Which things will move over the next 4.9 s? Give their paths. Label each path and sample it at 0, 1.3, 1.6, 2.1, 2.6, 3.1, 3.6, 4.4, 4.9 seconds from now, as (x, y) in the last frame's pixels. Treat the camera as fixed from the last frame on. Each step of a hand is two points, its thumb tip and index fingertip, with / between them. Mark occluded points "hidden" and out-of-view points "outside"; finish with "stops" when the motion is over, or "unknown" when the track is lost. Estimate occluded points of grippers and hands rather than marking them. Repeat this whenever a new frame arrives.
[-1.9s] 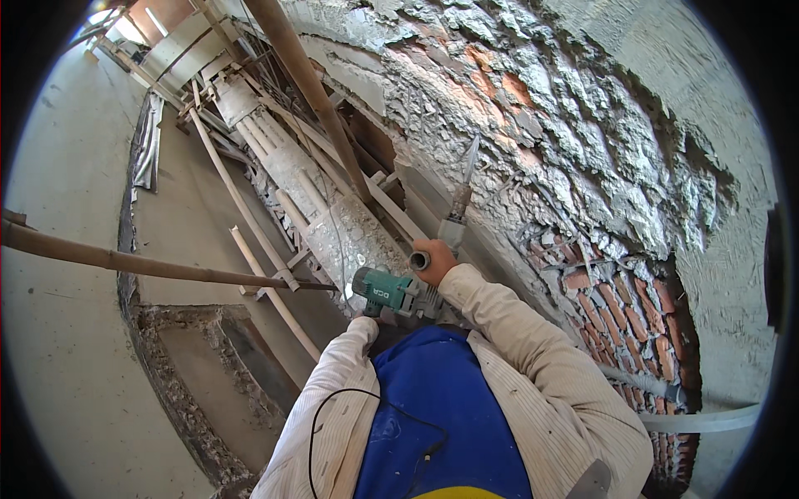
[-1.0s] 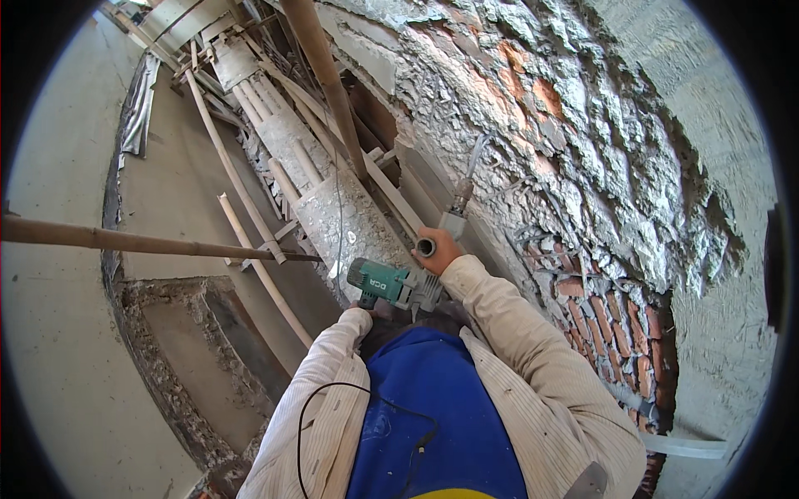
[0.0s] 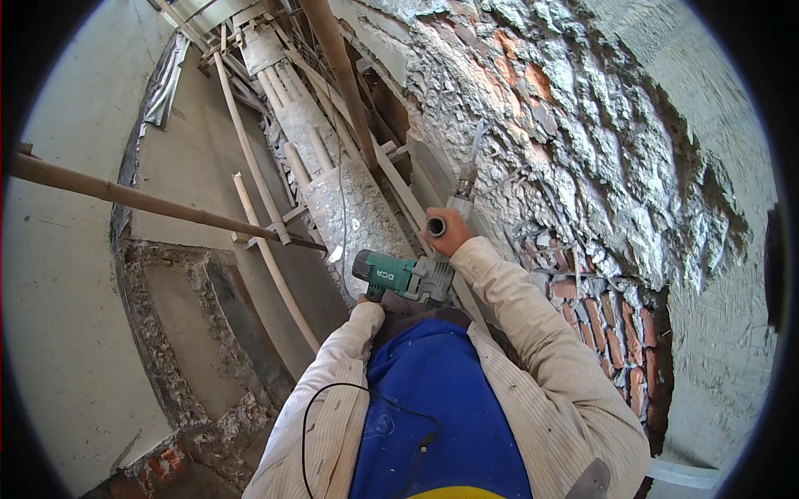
green and grey demolition hammer: (422, 276) (428, 261) stops
left hand: (383, 308)/(369, 295) (389, 294)/(373, 287) (386, 290)/(369, 284) (386, 288)/(370, 280) (387, 288)/(371, 280) (387, 289)/(372, 282) (388, 288)/(372, 280) (385, 287)/(371, 279) (393, 292)/(377, 285)
right hand: (422, 233)/(437, 224) (429, 219)/(440, 208) stops

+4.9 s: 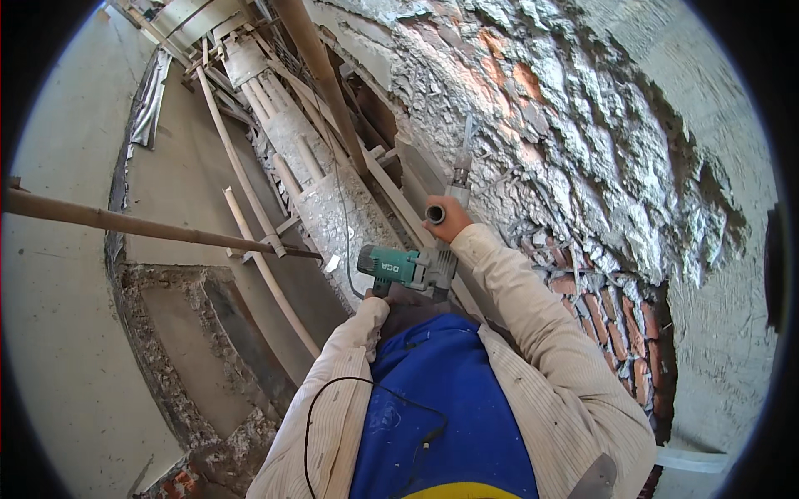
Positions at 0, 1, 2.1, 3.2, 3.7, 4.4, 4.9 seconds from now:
right hand: (424, 225)/(435, 213) (421, 223)/(429, 211) (418, 222)/(425, 205) (424, 230)/(435, 217) (427, 243)/(440, 230) (424, 232)/(436, 220) (424, 232)/(434, 218)

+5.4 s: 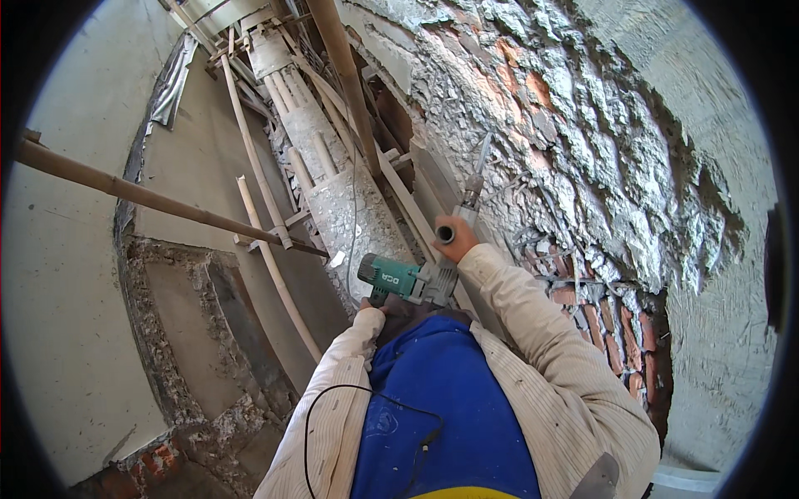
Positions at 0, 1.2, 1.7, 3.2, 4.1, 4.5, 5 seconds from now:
green and grey demolition hammer: (426, 281) (416, 259) (420, 256) (422, 252) (421, 253) (417, 283) (424, 284)
left hand: (386, 309)/(371, 301) (375, 291)/(360, 282) (380, 289)/(364, 282) (385, 285)/(370, 279) (383, 286)/(368, 280) (380, 311)/(365, 302) (383, 307)/(370, 298)
right hand: (431, 241)/(444, 229) (425, 219)/(439, 208) (427, 216)/(440, 207) (426, 210)/(440, 201) (425, 207)/(440, 197) (424, 242)/(437, 231) (435, 250)/(446, 240)

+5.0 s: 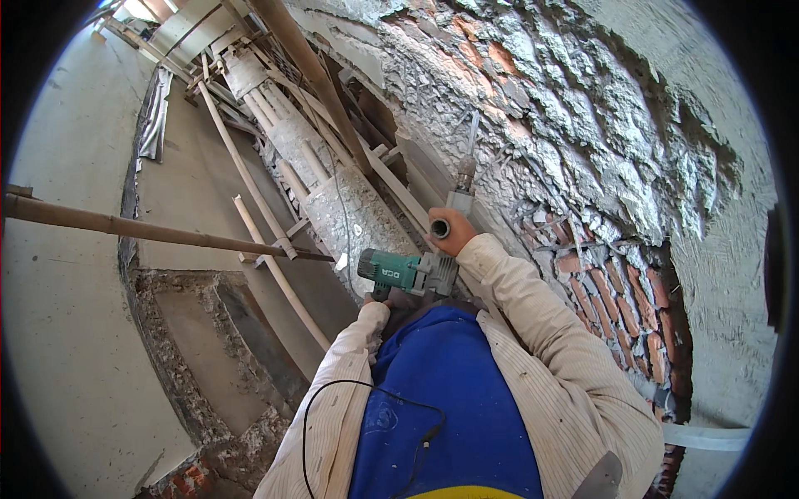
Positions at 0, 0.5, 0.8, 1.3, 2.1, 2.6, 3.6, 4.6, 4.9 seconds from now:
green and grey demolition hammer: (426, 272) (425, 271) (427, 267) (426, 265) (426, 274) (429, 287) (430, 276) (420, 290) (416, 292)
left hand: (390, 301)/(376, 294) (388, 300)/(374, 293) (390, 297)/(376, 291) (389, 294)/(374, 288) (389, 303)/(375, 297) (390, 314)/(375, 305) (389, 302)/(374, 294) (383, 315)/(370, 307) (382, 321)/(370, 316)
right hand: (427, 236)/(437, 223) (428, 234)/(439, 223) (429, 228)/(441, 217) (428, 227)/(440, 215) (430, 238)/(442, 226) (435, 254)/(448, 242) (438, 242)/(449, 232) (427, 255)/(434, 244) (412, 256)/(416, 240)

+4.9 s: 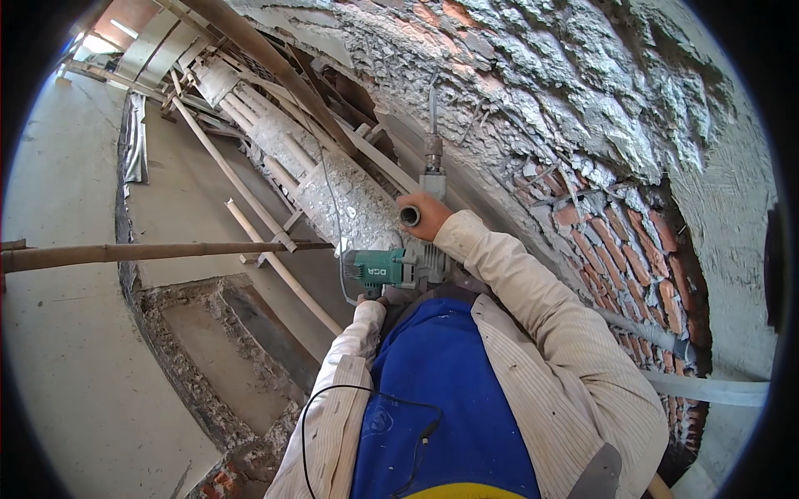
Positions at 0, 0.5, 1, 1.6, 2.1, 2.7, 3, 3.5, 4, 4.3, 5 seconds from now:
green and grey demolition hammer: (413, 264) (404, 272) (383, 244) (359, 231) (362, 224) (354, 198) (343, 183) (335, 185) (340, 181) (339, 167) (340, 161)
left hand: (385, 299)/(373, 296) (381, 310)/(366, 308) (365, 286)/(354, 284) (348, 272)/(344, 274) (350, 267)/(337, 265) (342, 243)/(329, 241) (328, 227)/(323, 230) (321, 231)/(315, 229) (327, 225)/(319, 222) (326, 210)/(314, 209) (324, 205)/(312, 204)
right hand: (401, 227)/(402, 211) (384, 240)/(384, 216) (350, 206)/(359, 189) (319, 188)/(323, 170) (326, 180)/(334, 161) (319, 153)/(326, 134) (312, 137)/(317, 122) (304, 137)/(314, 123) (309, 133)/(315, 119) (311, 119)/(319, 106) (317, 119)/(323, 105)

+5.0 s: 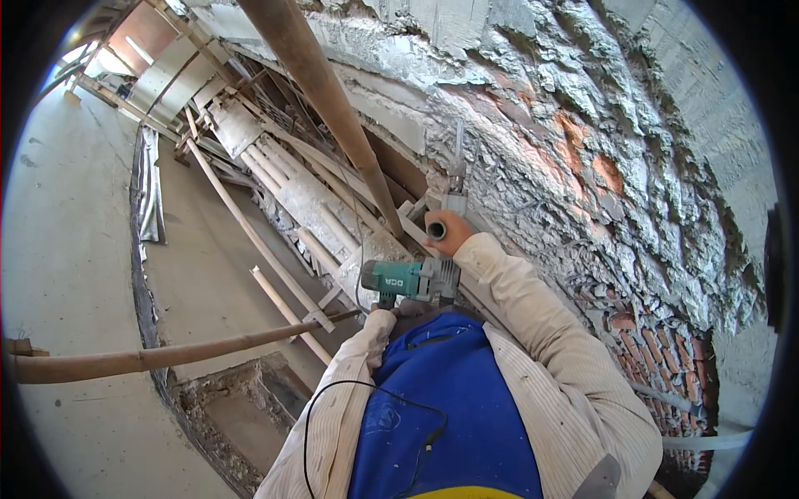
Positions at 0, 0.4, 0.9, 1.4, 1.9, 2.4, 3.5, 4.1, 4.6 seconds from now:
green and grey demolition hammer: (428, 278) (426, 275) (426, 277) (430, 281) (434, 304) (434, 307) (434, 294) (435, 292) (434, 287)
left hand: (397, 312)/(380, 308) (394, 308)/(378, 305) (397, 308)/(382, 302) (399, 319)/(385, 311) (398, 331)/(387, 324) (400, 336)/(386, 330) (397, 322)/(382, 317) (399, 322)/(388, 319) (401, 317)/(389, 314)
right hand: (423, 243)/(430, 228) (422, 241)/(429, 226) (419, 241)/(421, 218) (421, 239)/(434, 225) (428, 275)/(433, 251) (431, 276)/(439, 256) (436, 265)/(441, 247) (438, 262)/(446, 250) (434, 257)/(447, 243)

